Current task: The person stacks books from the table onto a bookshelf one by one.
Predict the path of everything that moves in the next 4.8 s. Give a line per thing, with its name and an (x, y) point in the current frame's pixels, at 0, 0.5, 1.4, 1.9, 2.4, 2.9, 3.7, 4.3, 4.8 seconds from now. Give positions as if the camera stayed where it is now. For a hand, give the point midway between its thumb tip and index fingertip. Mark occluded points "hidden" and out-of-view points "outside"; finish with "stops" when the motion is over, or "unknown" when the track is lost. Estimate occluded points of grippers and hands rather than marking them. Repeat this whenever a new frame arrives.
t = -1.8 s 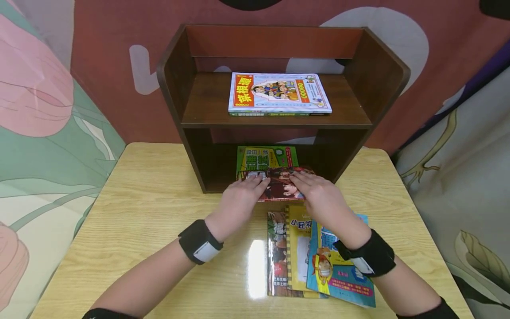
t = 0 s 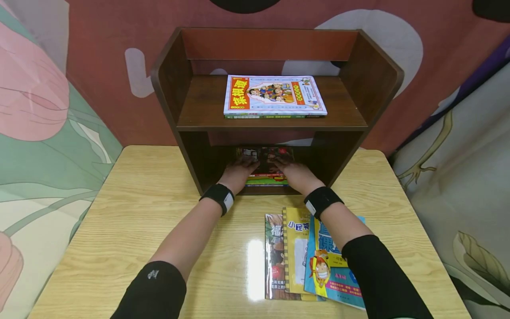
blue book with yellow title panel: (338, 258) (338, 258) (338, 258) (338, 258) (338, 258) (338, 258) (337, 255) (326, 249) (322, 249)
left hand: (254, 168) (262, 175) (261, 175) (261, 174) (262, 174) (274, 187) (299, 252) (301, 244) (295, 236)
right hand: (280, 166) (277, 174) (279, 174) (280, 174) (280, 177) (284, 186) (317, 239) (306, 249) (297, 254)

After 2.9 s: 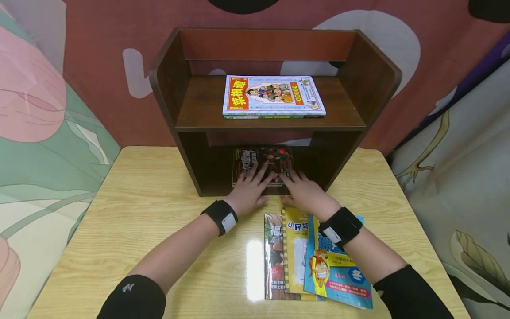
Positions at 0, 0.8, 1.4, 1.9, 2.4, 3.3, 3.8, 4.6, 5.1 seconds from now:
blue book with yellow title panel: (337, 258) (336, 254) (326, 249) (322, 249) (314, 248) (297, 232) (295, 227) (284, 203) (282, 191)
left hand: (274, 187) (298, 252) (300, 244) (294, 236) (292, 239) (282, 246) (280, 234) (268, 209) (266, 203)
right hand: (283, 187) (316, 239) (306, 249) (297, 254) (296, 257) (308, 244) (312, 234) (317, 209) (321, 195)

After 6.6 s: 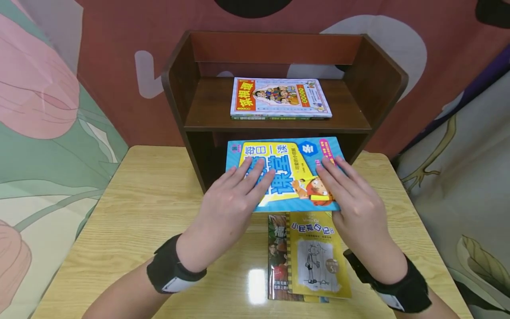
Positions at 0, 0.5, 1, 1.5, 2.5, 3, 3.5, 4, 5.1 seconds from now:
blue book with yellow title panel: (284, 175) (284, 165) (277, 157) (272, 156) (268, 163) stops
left hand: (270, 186) (268, 172) (261, 162) (256, 163) (263, 175) (259, 173) (259, 173) (258, 174) (267, 183)
right hand: (327, 180) (321, 171) (303, 160) (296, 160) (286, 175) stops

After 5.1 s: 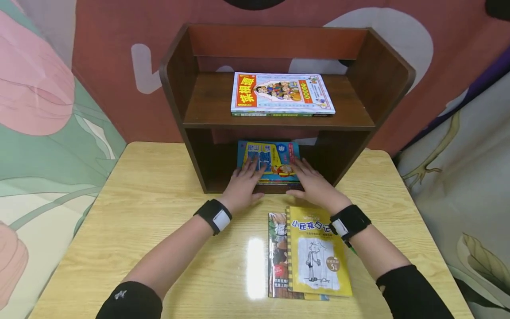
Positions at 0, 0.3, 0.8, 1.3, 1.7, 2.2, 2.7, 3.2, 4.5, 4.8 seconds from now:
yellow book with cartoon sketch: (317, 249) (317, 249) (317, 249) (316, 250) (310, 249) (307, 243) (308, 241) (310, 241) (302, 229) (300, 227)
left hand: (267, 180) (283, 213) (296, 245) (297, 248) (294, 252) (292, 252) (290, 252) (291, 237) stops
right hand: (290, 178) (296, 204) (306, 241) (310, 255) (304, 253) (302, 261) (298, 263) (299, 260) (313, 251) (317, 240)

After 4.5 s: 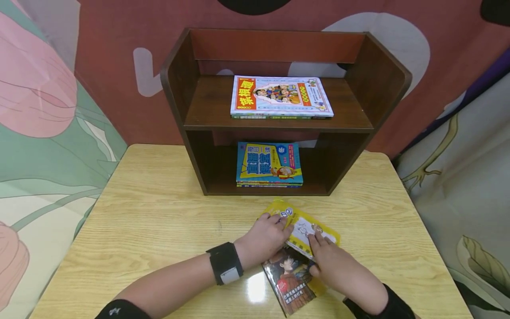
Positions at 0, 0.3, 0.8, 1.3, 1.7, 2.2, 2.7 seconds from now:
yellow book with cartoon sketch: (301, 231) (299, 229) (297, 223) (296, 216) (292, 206) (292, 186) (292, 174)
left hand: (293, 240) (291, 241) (288, 231) (286, 217) (281, 212) (279, 197) (279, 183)
right hand: (312, 253) (317, 242) (314, 233) (318, 221) (319, 210) (321, 190) (324, 179)

